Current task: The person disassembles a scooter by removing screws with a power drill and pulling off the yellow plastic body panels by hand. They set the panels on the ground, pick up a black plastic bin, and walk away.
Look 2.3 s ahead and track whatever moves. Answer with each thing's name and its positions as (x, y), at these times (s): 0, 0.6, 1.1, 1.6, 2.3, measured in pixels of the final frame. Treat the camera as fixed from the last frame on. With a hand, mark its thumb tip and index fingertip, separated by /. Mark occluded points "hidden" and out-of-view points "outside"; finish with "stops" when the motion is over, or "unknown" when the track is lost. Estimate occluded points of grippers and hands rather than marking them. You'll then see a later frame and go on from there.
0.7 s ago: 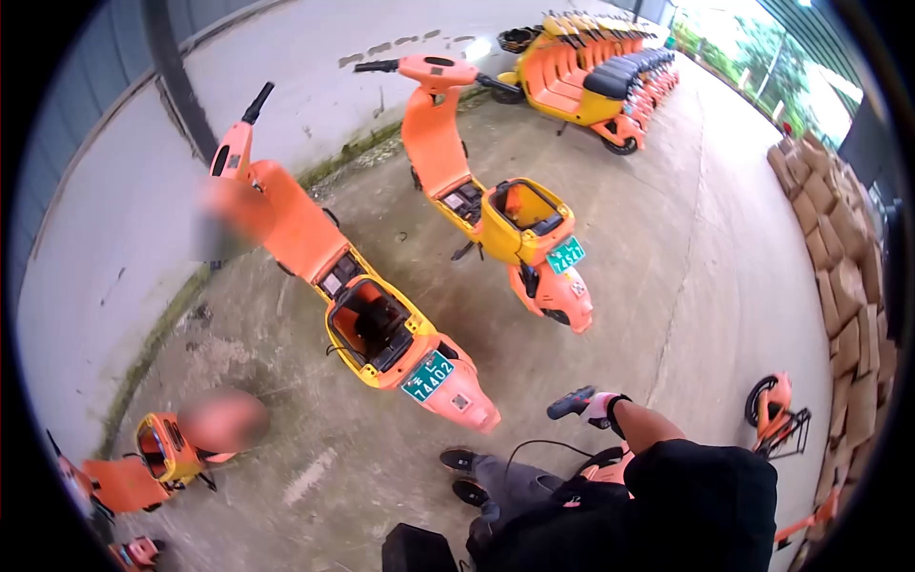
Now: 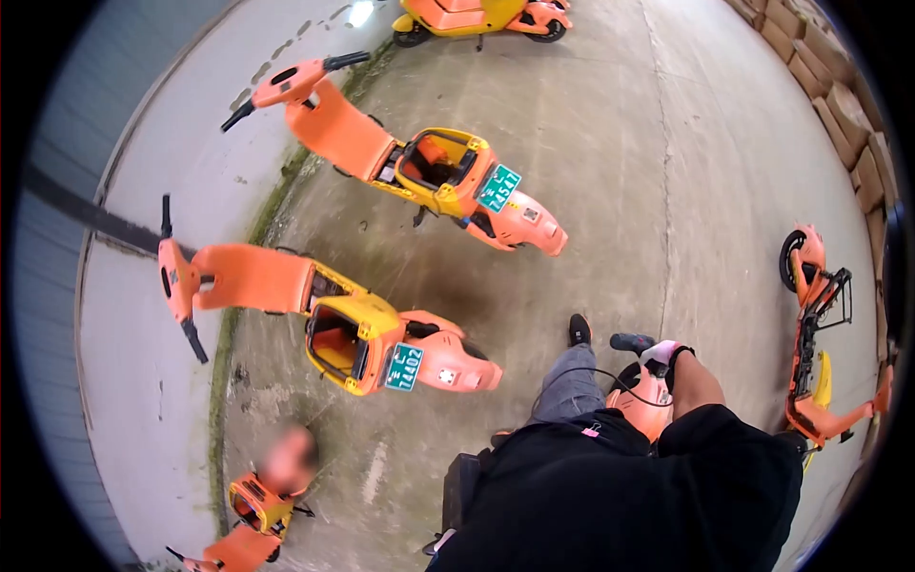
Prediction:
power drill: (632, 343) (692, 248) (689, 166) (663, 102) (571, 27)
black plastic bin: (462, 489) (510, 389) (551, 306) (579, 231) (619, 137)
long screwdriver: hidden (449, 409) (505, 313) (562, 258) hidden
left hand: (446, 537)/(447, 543) (494, 432)/(491, 439) (540, 332)/(532, 342) (591, 252)/(588, 261) (633, 140)/(637, 147)
right hand: (641, 362)/(644, 364) (702, 263)/(709, 268) (703, 173)/(709, 175) (672, 101)/(679, 106) (580, 28)/(585, 27)

